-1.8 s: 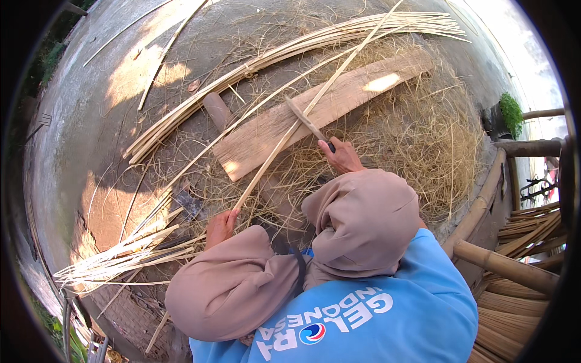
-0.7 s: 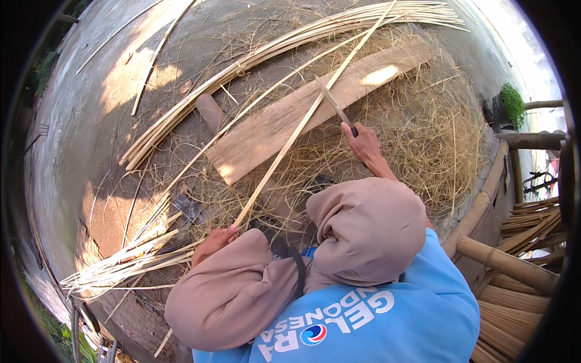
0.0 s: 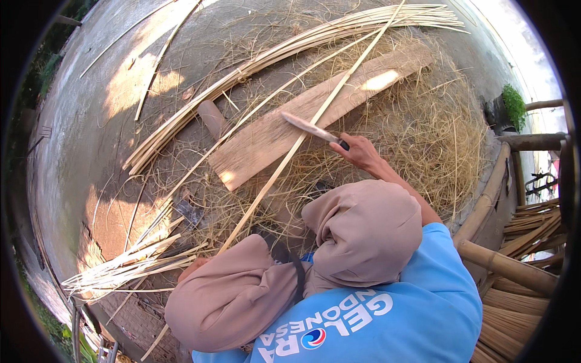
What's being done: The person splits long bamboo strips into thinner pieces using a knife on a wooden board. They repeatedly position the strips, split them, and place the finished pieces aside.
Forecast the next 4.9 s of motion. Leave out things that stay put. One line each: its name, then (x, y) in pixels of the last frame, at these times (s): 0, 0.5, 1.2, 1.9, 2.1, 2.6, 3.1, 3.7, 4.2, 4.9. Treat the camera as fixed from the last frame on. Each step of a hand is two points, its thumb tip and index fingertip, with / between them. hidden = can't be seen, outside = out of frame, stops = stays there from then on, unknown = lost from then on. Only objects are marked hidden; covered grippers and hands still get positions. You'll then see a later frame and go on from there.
knife with black handle: (318, 132) (380, 118) (296, 152) (362, 104) (293, 152) (304, 157) (358, 107) (344, 119) (341, 110) (379, 95)
long bamboo strip with one dark side: (281, 166) (268, 162) (275, 162) (276, 174) (271, 172) (275, 161) (283, 164) (280, 163) (285, 152) (279, 164)
left hand: (225, 270)/(226, 282) (230, 227)/(234, 232) (243, 212)/(243, 213) (214, 252)/(215, 262) (234, 219)/(229, 230) (244, 204)/(238, 213) (228, 233)/(224, 238) (233, 225)/(229, 216) (249, 196)/(248, 192) (201, 256)/(202, 250)
right hand: (333, 145)/(346, 146) (381, 114)/(370, 127) (318, 155)/(334, 160) (363, 108)/(371, 121) (307, 167)/(322, 172) (325, 162)/(341, 166) (353, 118)/(364, 134) (345, 124)/(348, 142) (344, 131)/(354, 146) (380, 96)/(386, 117)

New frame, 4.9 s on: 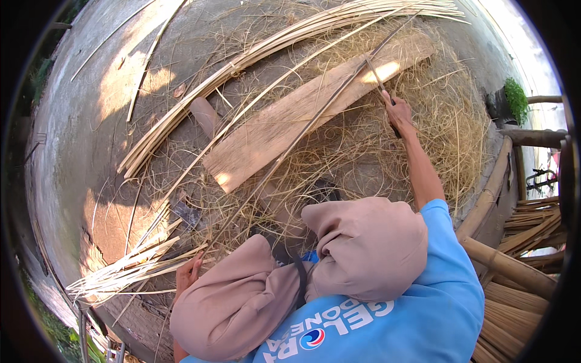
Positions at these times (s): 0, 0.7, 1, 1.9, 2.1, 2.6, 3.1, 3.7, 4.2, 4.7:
knife with black handle: (382, 90) (338, 114) (319, 150) (356, 104) (360, 96) (400, 110) (357, 124) (351, 109) (299, 164) (378, 90)
long bamboo strip with one dark side: (279, 162) (282, 160) (282, 153) (286, 156) (280, 158) (269, 164) (243, 162) (282, 159) (285, 148) (279, 163)
left hand: (202, 258)/(203, 252) (219, 248)/(215, 253) (232, 226)/(225, 236) (228, 239)/(221, 249) (231, 236)/(225, 245) (189, 256)/(183, 261) (157, 267)/(145, 257) (242, 205)/(242, 222) (244, 198)/(237, 219) (203, 256)/(202, 270)
right hand: (383, 92)/(390, 113) (340, 123)/(352, 137) (328, 179)/(343, 179) (365, 120)/(380, 134) (372, 107)/(386, 121) (404, 106)/(393, 122) (360, 123)/(346, 138) (347, 113)/(353, 131) (323, 168)/(339, 169) (378, 96)/(386, 114)

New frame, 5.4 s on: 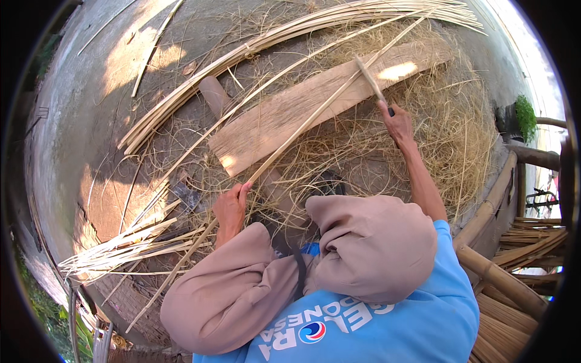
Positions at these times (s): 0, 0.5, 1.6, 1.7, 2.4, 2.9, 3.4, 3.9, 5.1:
knife with black handle: (376, 87) (358, 90) (362, 88) (330, 107) (325, 117) (321, 130) (407, 93) (349, 102) (403, 99)
long bamboo strip with one dark side: (283, 147) (292, 140) (289, 140) (292, 138) (290, 137) (284, 149) (280, 156) (294, 140) (282, 149)
left hand: (246, 180)/(242, 193) (244, 200)/(239, 209) (225, 212)/(219, 232) (224, 210)/(217, 230) (253, 175)/(248, 196) (209, 218)/(201, 237) (191, 241)/(187, 258) (236, 203)/(232, 220) (208, 244)/(214, 247)
right hand: (379, 103)/(390, 122) (365, 107)/(376, 123) (359, 107)/(369, 123) (345, 124)/(358, 135) (330, 137)/(341, 150) (339, 146)/(352, 151) (403, 92)/(404, 112) (348, 131)/(360, 139) (402, 99)/(395, 115)

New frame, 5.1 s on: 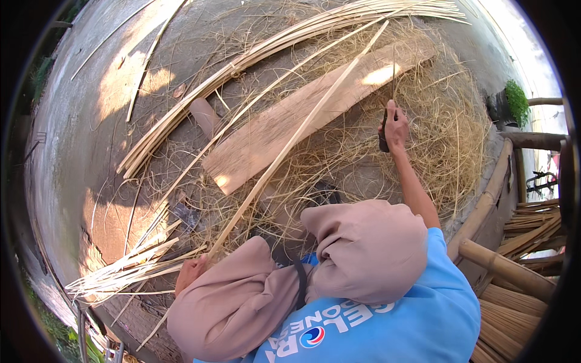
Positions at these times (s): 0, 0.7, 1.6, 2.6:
knife with black handle: (391, 102) (278, 195) (362, 86) (343, 107)
left hand: (210, 261)/(216, 263) (239, 202)/(237, 198) (214, 239)/(212, 234) (238, 221)/(234, 228)
right hand: (390, 102)/(385, 119) (303, 187)/(317, 186) (363, 88)/(370, 109) (348, 124)/(358, 136)

